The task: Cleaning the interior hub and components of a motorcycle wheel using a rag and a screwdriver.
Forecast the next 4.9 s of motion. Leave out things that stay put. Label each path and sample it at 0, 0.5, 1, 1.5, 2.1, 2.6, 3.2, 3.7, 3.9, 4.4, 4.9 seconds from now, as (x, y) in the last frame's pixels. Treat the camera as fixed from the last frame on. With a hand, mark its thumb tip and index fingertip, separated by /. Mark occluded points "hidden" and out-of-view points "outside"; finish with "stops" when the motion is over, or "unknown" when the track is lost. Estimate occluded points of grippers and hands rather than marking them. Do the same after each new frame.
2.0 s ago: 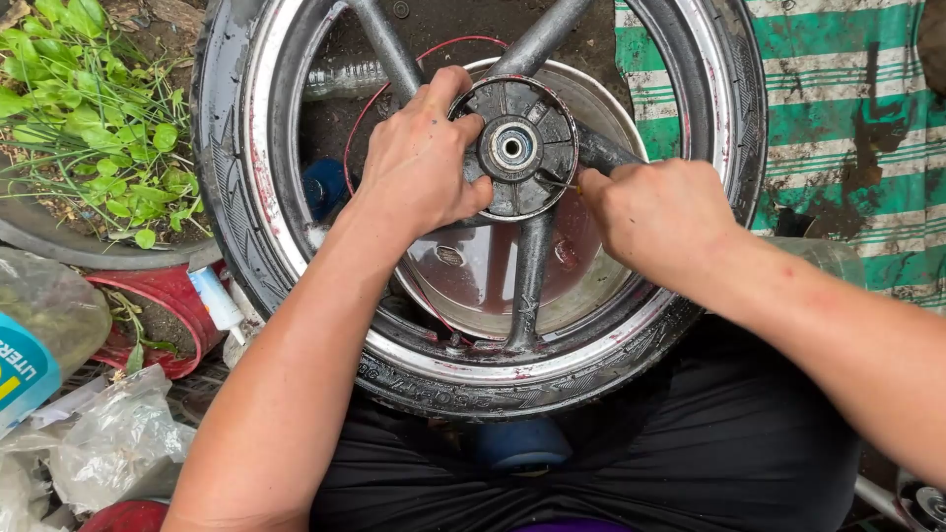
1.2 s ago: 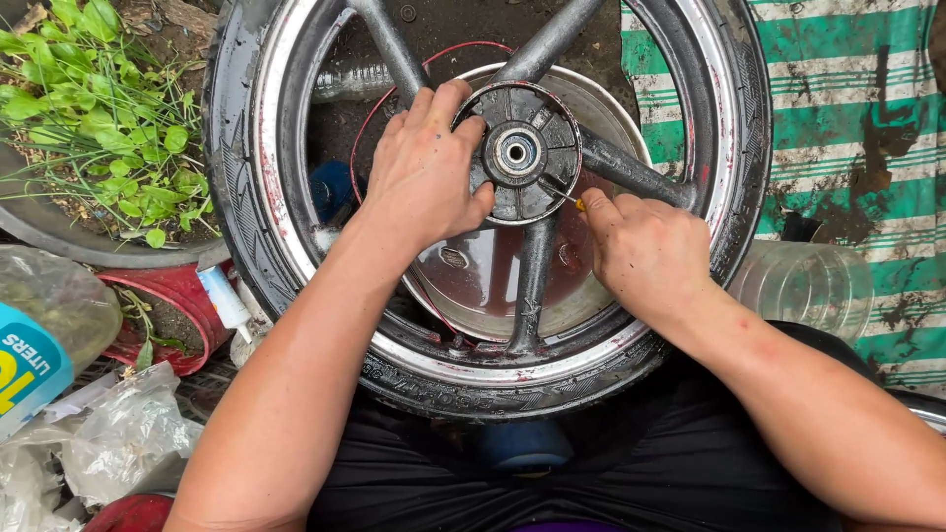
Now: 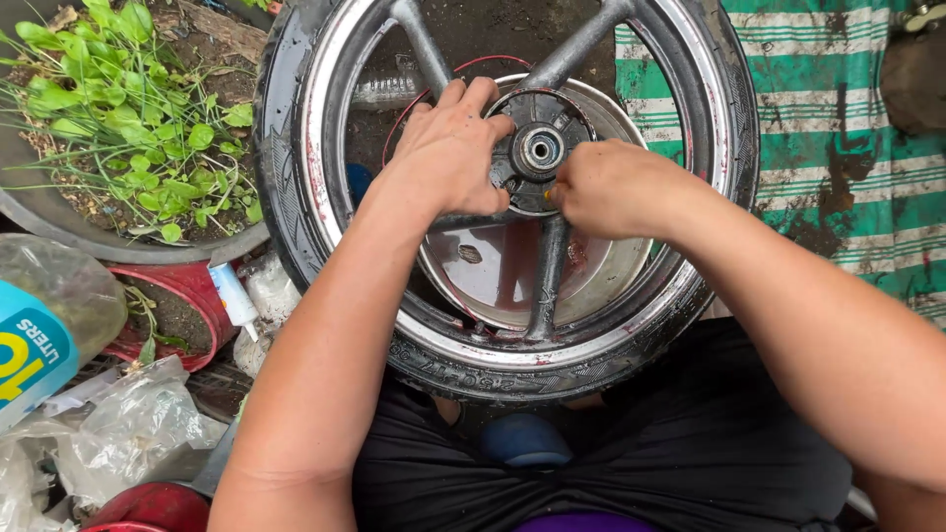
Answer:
yellow-handled screwdriver: (548, 194) (540, 209) (526, 233) (498, 232) (493, 232) (491, 232) (488, 232) (490, 230) (489, 231) (554, 257) (568, 234)
left hand: (491, 201)/(500, 129) (502, 194)/(500, 132) (495, 192)/(494, 147) (495, 188)/(491, 142) (497, 184)/(478, 148) (502, 181)/(487, 155) (501, 180)/(485, 155) (494, 187)/(482, 133) (498, 184)/(486, 144) stops
right hand: (561, 193)/(581, 212) (552, 221)/(556, 237) (527, 219)/(509, 225) (489, 248)/(476, 248) (483, 249)/(469, 249) (481, 249)/(466, 241) (476, 251)/(464, 243) (478, 249)/(465, 243) (477, 249)/(466, 241) (561, 273)/(568, 293) (619, 180)/(636, 176)

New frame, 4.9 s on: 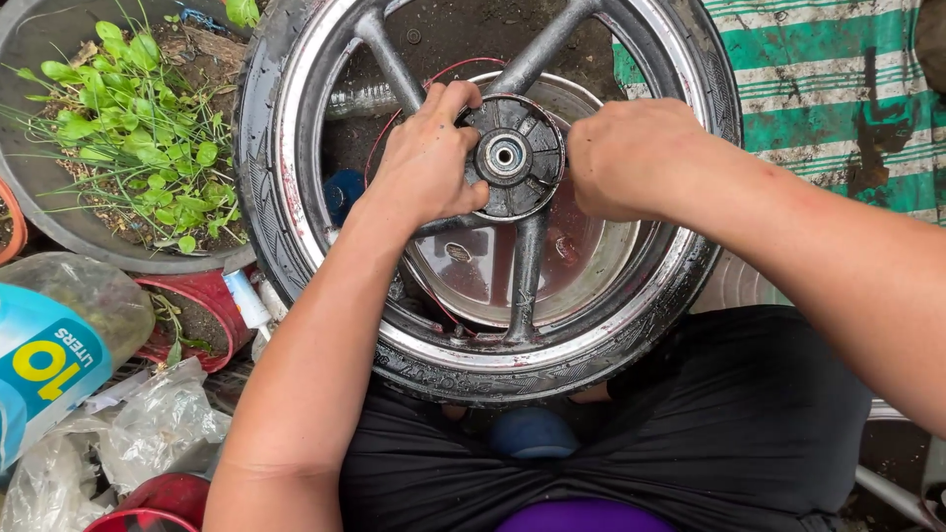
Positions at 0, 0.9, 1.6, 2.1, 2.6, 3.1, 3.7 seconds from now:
yellow-handled screwdriver: (547, 237) (571, 195) hidden hidden (545, 112) (544, 122) (900, 212)
left hand: (479, 185)/(464, 154) (476, 186)/(462, 147) (473, 185)/(464, 151) (474, 187)/(462, 156) (466, 192)/(457, 155) (461, 198)/(454, 154) (508, 188)/(506, 140)
right hand: (593, 181)/(614, 175) (589, 207)/(588, 190) (577, 191)/(597, 201) (558, 117)/(576, 127) (565, 102)/(564, 106) (582, 123)/(593, 130) (921, 238)/(904, 203)

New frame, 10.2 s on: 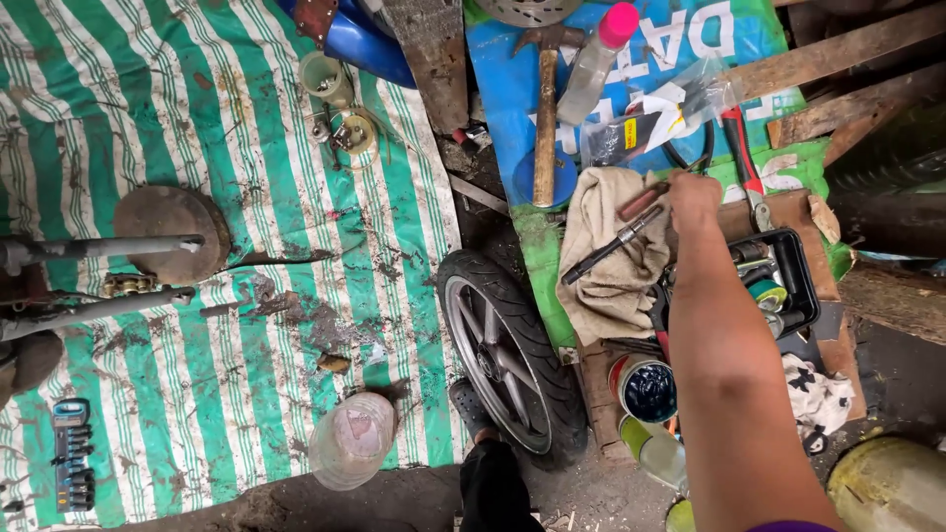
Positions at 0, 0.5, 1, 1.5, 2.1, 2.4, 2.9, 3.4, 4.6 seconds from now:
red and black handled screwdriver: (643, 201) (557, 312) (411, 500) outside outside outside outside outside outside
black-handled pliers: (692, 140) (709, 182) (493, 439) outside outside outside outside outside outside
right hand: (676, 200)/(679, 184) (710, 217)/(719, 224) (524, 334)/(516, 320) outside outside outside outside outside outside

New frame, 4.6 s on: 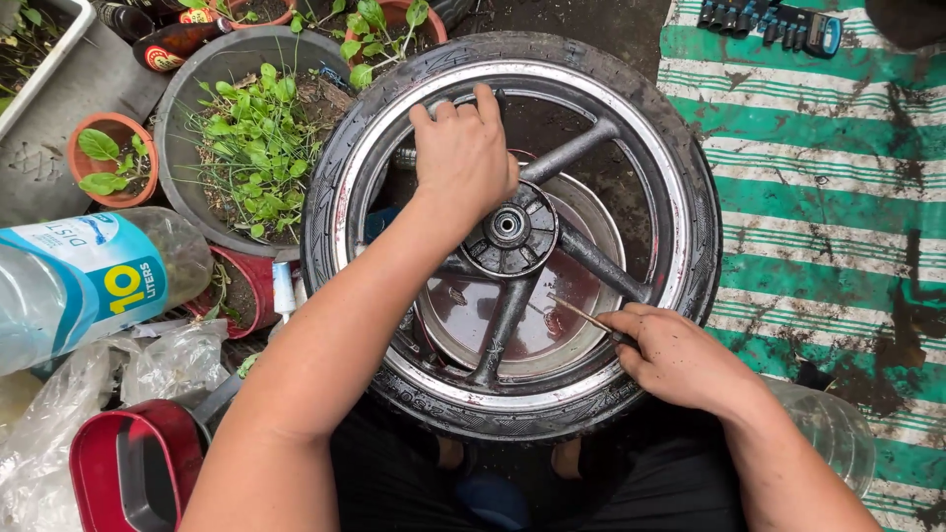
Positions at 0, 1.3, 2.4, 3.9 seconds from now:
red and black handled screwdriver: (599, 324) (596, 298) (551, 260) (548, 254)
black-handled pliers: (500, 126) (476, 165) stops
left hand: (497, 139)/(469, 85) (481, 123)/(484, 117) stops
right hand: (632, 352)/(598, 323) (628, 328)/(602, 294) (573, 288)/(562, 261) (572, 277)/(559, 249)

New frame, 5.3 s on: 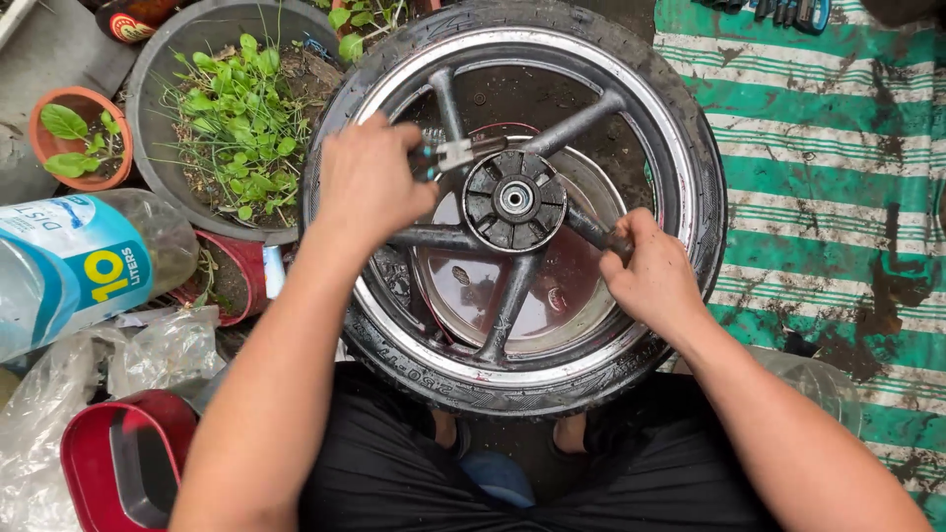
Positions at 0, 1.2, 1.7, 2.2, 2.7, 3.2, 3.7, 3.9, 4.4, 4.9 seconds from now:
red and black handled screwdriver: (619, 244) (640, 148) (653, 163) (661, 127) (653, 106) (648, 183) (652, 177) (652, 177) (645, 180) (634, 189)
black-handled pliers: (448, 155) (389, 171) (390, 184) (393, 191) (385, 190) (330, 192) stops
black rubber hub damper ring: (514, 201) (590, 170) (607, 190) (634, 187) (627, 168) (600, 200) (605, 199) (605, 198) (598, 194) (593, 201)
left hand: (424, 177)/(414, 159) (397, 202)/(384, 203) (394, 213)/(382, 200) (398, 220)/(385, 199) (383, 217)/(369, 198) (340, 222)/(302, 207) (343, 217)/(297, 194) (344, 214)/(300, 183) (429, 196)/(427, 172) (482, 219)/(481, 200)
right hand: (607, 254)/(611, 241) (622, 196)/(612, 156) (641, 219)/(625, 171) (678, 198)/(642, 183) (679, 181)/(649, 160) (632, 228)/(629, 191) (634, 226)/(635, 185) (635, 228)/(636, 184) (628, 230)/(629, 184) (621, 238)/(616, 197)

